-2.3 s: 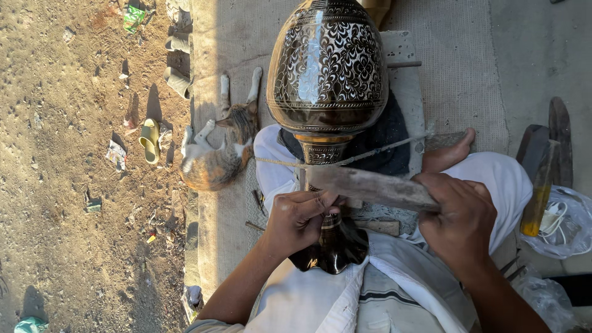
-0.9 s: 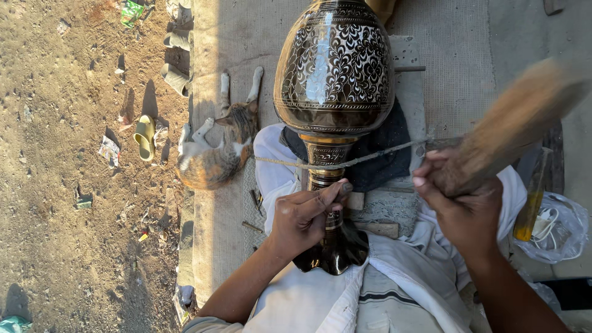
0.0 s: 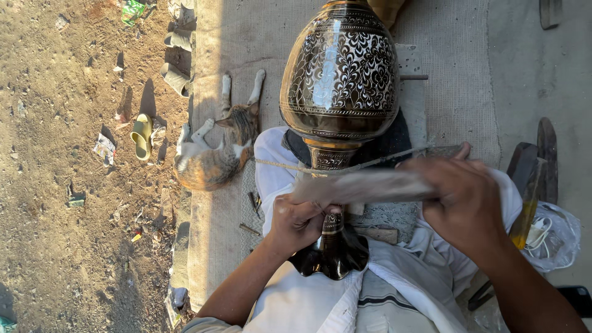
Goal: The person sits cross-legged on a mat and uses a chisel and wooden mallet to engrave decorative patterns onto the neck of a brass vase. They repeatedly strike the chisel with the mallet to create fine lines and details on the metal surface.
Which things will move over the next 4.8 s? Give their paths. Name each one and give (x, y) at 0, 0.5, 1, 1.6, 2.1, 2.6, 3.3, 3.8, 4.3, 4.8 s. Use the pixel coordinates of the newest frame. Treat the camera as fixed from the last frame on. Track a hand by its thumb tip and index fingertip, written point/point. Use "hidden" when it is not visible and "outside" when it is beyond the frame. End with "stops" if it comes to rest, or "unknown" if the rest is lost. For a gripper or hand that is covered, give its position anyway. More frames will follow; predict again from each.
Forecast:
flat wooden mallet: (388, 186) (384, 187) (395, 186) (383, 190) (383, 189) (395, 186) (396, 186) (394, 168) (495, 141) (378, 181)
small metal chisel: hidden hidden hidden hidden hidden hidden hidden (339, 186) (339, 187) (327, 191)
left hand: (330, 206)/(340, 187) (331, 210)/(338, 193) (323, 209)/(336, 195) (327, 211)/(336, 197) (322, 208)/(338, 194) (327, 208)/(338, 191) (324, 206)/(336, 198) (320, 201)/(335, 180) (326, 203)/(337, 182) (318, 199)/(322, 183)
right hand: (416, 186)/(415, 161) (430, 196)/(414, 166) (423, 199)/(410, 167) (420, 198)/(410, 174) (420, 199)/(412, 172) (415, 196)/(411, 172) (417, 196)/(411, 172) (436, 185)/(418, 158) (407, 170)/(410, 146) (416, 201)/(408, 169)

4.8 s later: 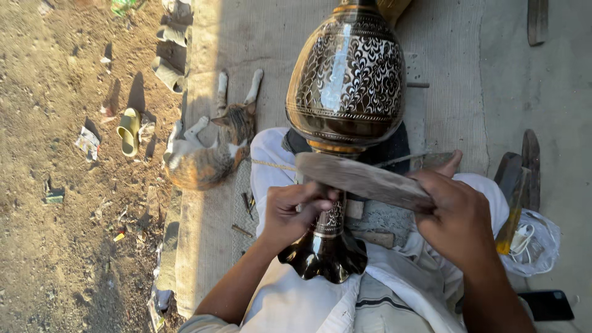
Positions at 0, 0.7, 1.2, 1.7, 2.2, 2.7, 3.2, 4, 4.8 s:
flat wooden mallet: (381, 185) (393, 173) (381, 184) (384, 180) (387, 178) (386, 194) (388, 193) (408, 167) (396, 166)
small metal chisel: (330, 194) (328, 200) (323, 201) (325, 200) (322, 201) hidden hidden (328, 196) (317, 202)
left hand: (320, 202)/(326, 186) (323, 208)/(333, 196) (325, 207)/(337, 200) (329, 210)/(340, 203) (322, 208)/(335, 198) (327, 209)/(335, 199) (327, 210)/(338, 201) (323, 202)/(339, 192) (315, 208)/(324, 202)
right hand: (418, 207)/(411, 174) (425, 198)/(419, 169) (421, 205)/(406, 169) (420, 202)/(408, 169) (419, 207)/(408, 177) (422, 206)/(417, 170) (428, 209)/(415, 181) (422, 196)/(412, 165) (418, 200)/(401, 168)

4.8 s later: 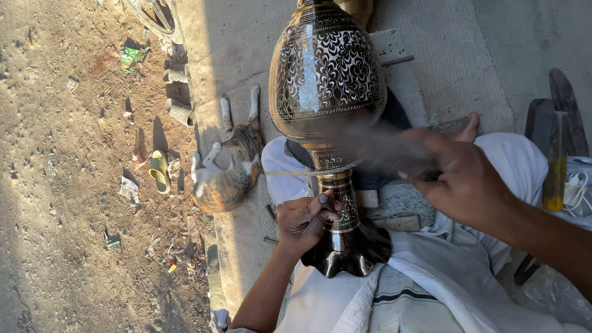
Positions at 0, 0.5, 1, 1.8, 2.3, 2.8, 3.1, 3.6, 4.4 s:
flat wooden mallet: (393, 148) (384, 181) (385, 184) (386, 178) (398, 180) (407, 155) (396, 161) (474, 181) (493, 203)
small metal chisel: (324, 201) hidden hidden (322, 201) (328, 200) (334, 199) (341, 207) (345, 211) (342, 214)
left hand: (325, 206)/(328, 199) (326, 208)/(329, 204) (325, 208)/(327, 203) (327, 209)/(327, 201) (327, 206)/(333, 202) (326, 210)/(336, 193) (325, 216)/(340, 199) (328, 220)/(343, 210) (330, 225)/(343, 213)
right hand: (424, 177)/(398, 148) (428, 191)/(399, 158) (433, 199)/(407, 162) (434, 192)/(411, 154) (444, 195)/(419, 161) (435, 183)/(418, 154) (439, 183)/(431, 162) (430, 205)/(434, 177) (445, 220)/(448, 204)

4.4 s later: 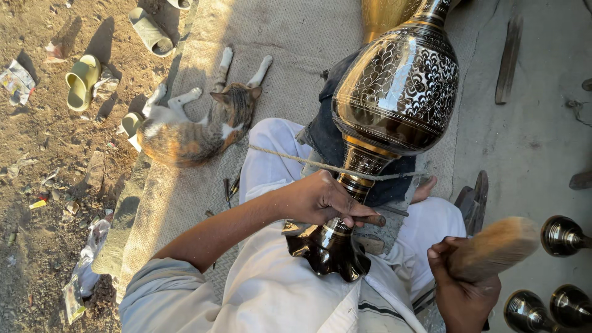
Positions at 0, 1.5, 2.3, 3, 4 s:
flat wooden mallet: (486, 253) (488, 256) (438, 219) (445, 229) (436, 235)
small metal chisel: (367, 218) (370, 215) (382, 214) (377, 216) (375, 217)
left hand: (345, 225)/(372, 218) (347, 222)/(374, 215) (350, 220)/(378, 215) (359, 227)/(385, 213) (347, 214)/(385, 216)
right hand: (437, 254)/(447, 242) (444, 255)/(452, 245) (432, 239)/(438, 228) (440, 243)/(449, 227) (442, 249)/(448, 234)

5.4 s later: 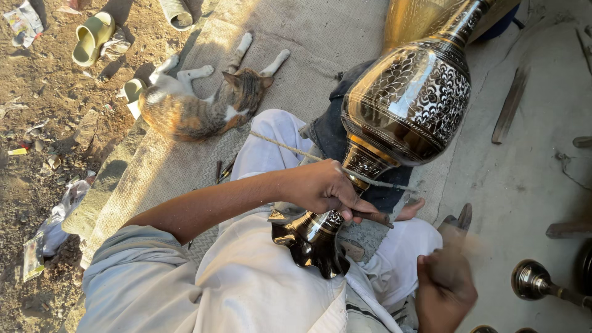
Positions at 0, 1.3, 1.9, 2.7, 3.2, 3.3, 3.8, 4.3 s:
flat wooden mallet: (450, 259) (434, 225) (421, 235) (420, 240) (441, 245) (463, 255) (422, 237) (500, 241)
small metal chisel: (370, 216) (378, 209) (375, 210) (375, 211) (379, 212) (378, 211) (379, 210) (385, 206)
left hand: (348, 218)/(378, 216) (357, 216)/(390, 207) (357, 219)/(375, 214) (356, 220)/(374, 214) (357, 220)/(386, 211) (356, 221)/(385, 211) (358, 218)/(387, 209) (357, 212)/(387, 206)
right hand: (423, 260)/(436, 254) (419, 240)/(436, 226) (418, 248)/(430, 234) (414, 252)/(431, 242) (417, 254)/(435, 243) (418, 253)/(437, 243) (417, 254)/(428, 245) (424, 244)/(449, 230)

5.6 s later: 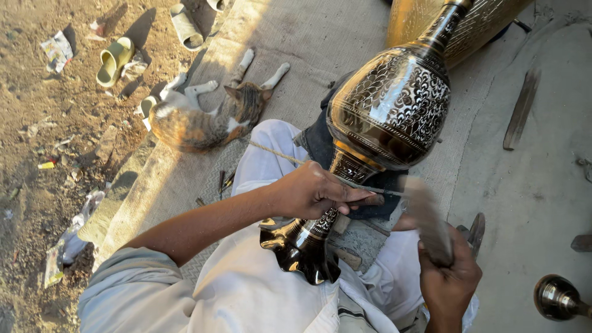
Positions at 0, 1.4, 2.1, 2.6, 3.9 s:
flat wooden mallet: (431, 227) (443, 246) (401, 235) (409, 232) (370, 220)
small metal chisel: (366, 200) (364, 200) (357, 201) (365, 200) (287, 148)
left hand: (326, 204)/(372, 194) (338, 203)/(373, 198) (333, 199)/(375, 198) (335, 198)/(373, 195) (299, 162)/(295, 133)
right hand: (426, 246)/(443, 223) (419, 252)/(437, 240) (416, 259)/(434, 237) (421, 262)/(435, 240) (350, 257)/(367, 236)

